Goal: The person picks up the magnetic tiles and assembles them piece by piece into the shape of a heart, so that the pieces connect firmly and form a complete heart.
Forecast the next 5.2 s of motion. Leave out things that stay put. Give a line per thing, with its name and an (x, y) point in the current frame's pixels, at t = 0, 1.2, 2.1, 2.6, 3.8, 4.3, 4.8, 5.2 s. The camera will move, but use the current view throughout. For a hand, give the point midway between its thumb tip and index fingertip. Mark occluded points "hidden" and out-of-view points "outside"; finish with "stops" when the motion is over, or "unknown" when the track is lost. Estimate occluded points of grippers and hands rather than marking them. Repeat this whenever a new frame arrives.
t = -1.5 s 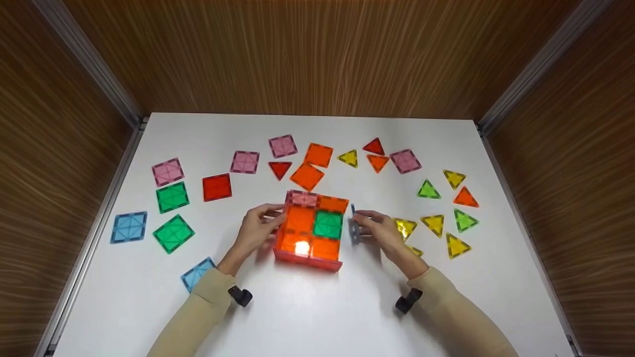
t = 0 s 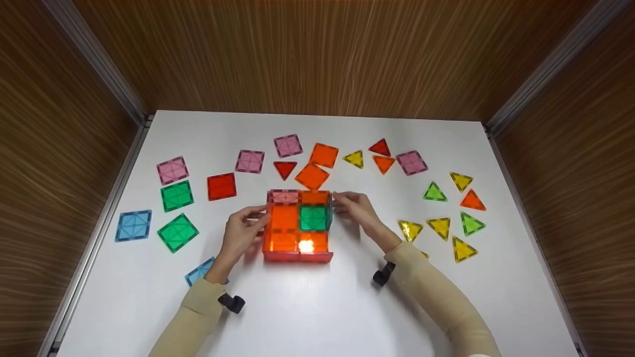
orange square tile: (312, 177) (333, 183) (348, 193) (355, 230) (333, 241) (334, 241) (334, 241) hidden
right hand: (338, 193) (346, 193) (349, 193) (357, 222) (338, 229) (334, 214) stops

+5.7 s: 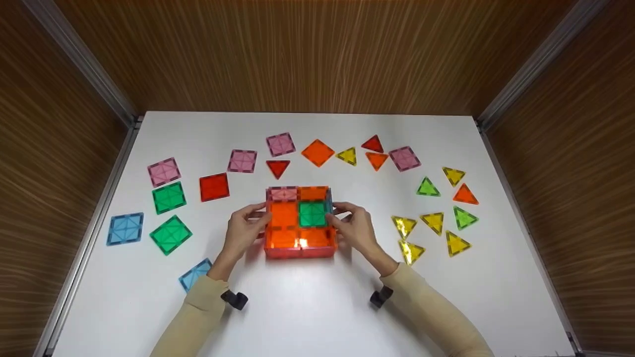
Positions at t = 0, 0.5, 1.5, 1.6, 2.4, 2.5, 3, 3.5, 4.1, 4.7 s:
box of colorful magnetic tiles: (300, 223) (318, 221) stops
blue square tile: (330, 206) (348, 204) stops
blue square tile: (197, 276) (197, 276) (197, 276) (197, 276) (206, 277) (211, 273) (247, 233) (274, 203) (303, 199) (302, 199)
left hand: (276, 207) (294, 206) (241, 231) (228, 242) (217, 272) (223, 267) (257, 229) (286, 203) (312, 201) (294, 199)
right hand: (334, 209) (352, 208) stops

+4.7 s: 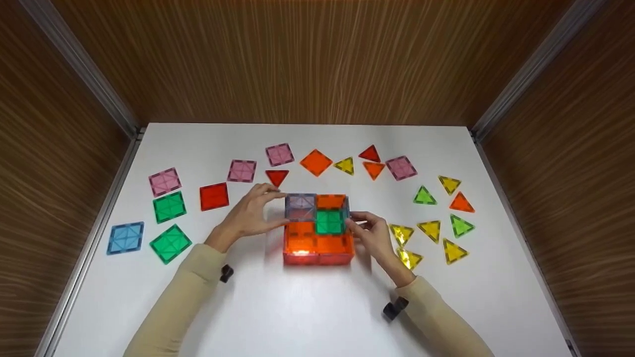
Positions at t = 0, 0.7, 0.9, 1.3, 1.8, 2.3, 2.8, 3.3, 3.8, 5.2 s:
green square tile: (171, 244) (172, 242) (172, 244) (172, 243) (214, 227) (266, 203) (315, 202) (333, 204) stops
left hand: (293, 207) (191, 234) (180, 241) (180, 242) (221, 228) (275, 206) (322, 206) (338, 208) (337, 211) (226, 193)

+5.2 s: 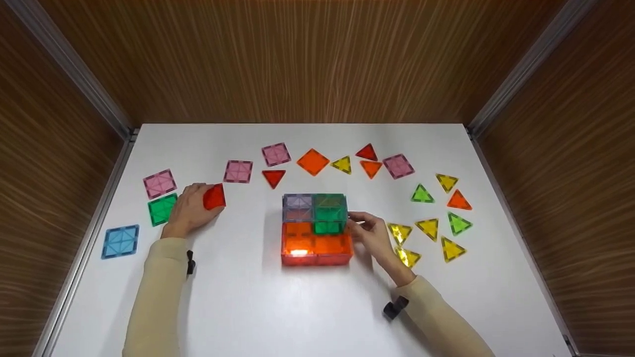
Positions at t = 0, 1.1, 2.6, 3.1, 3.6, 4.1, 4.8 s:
red square tile: (211, 197) (250, 208) (298, 239) stops
green square tile: (163, 209) (163, 209) (163, 209) (163, 209) (163, 209) (174, 211) (204, 216)
left hand: (223, 195) (263, 208) (304, 235) (238, 204) (190, 204) (186, 209) (212, 215)

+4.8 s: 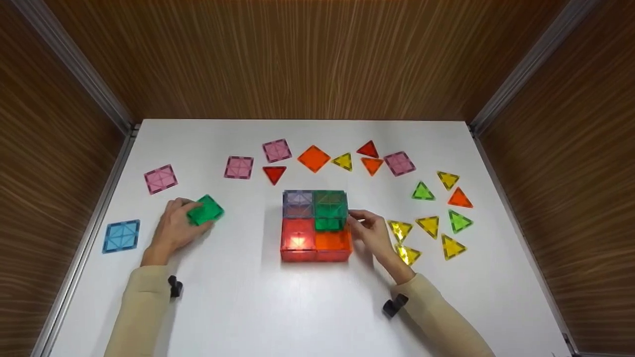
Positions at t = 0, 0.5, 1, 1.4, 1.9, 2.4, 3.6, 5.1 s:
box of colorful magnetic tiles: (316, 226) (315, 226) (316, 226) (316, 226) (315, 226) (315, 226) (240, 216) (212, 208)
blue square tile: (298, 204) (298, 204) (298, 204) (298, 204) (298, 204) (298, 204) (223, 195) (195, 189)
green square tile: (329, 204) (329, 204) (329, 204) (329, 204) (329, 204) (329, 204) (254, 196) (228, 187)
red square tile: (298, 234) (298, 234) (298, 234) (298, 234) (298, 234) (298, 234) (220, 225) (184, 215)
green square tile: (204, 211) (267, 206) (323, 228) (331, 234) (331, 234) (331, 233) (252, 224) (226, 215)
left hand: (213, 211) (277, 210) (329, 232) (339, 236) (330, 233) (308, 224) (231, 212) (235, 214)
right hand: (352, 213) (352, 213) (352, 213) (352, 213) (352, 216) (350, 222) (275, 216) (250, 210)

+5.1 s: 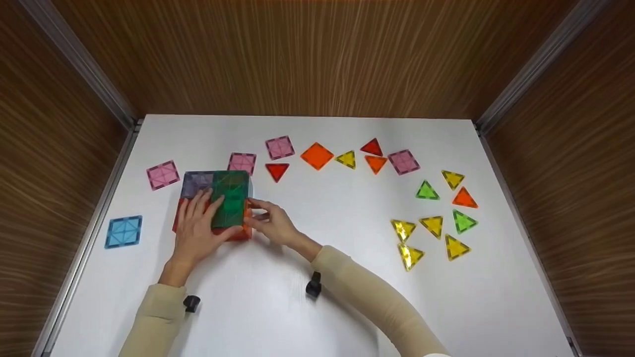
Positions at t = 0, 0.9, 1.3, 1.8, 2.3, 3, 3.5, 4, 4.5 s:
yellow triangle tile: (403, 229) (402, 229) (402, 228) (398, 223) (368, 225) (320, 246) stops
red triangle tile: (277, 171) (277, 171) (277, 171) (277, 171) (277, 171) (277, 171) (277, 171) (277, 174) (284, 191)
left hand: (237, 211) (237, 211) (238, 210) (237, 211) (237, 210) (244, 209) (292, 185) (291, 183) (296, 194)
right hand: (252, 207) (367, 219) (402, 227) (396, 221) (370, 226) (323, 247) (336, 247) (335, 247) (324, 246)

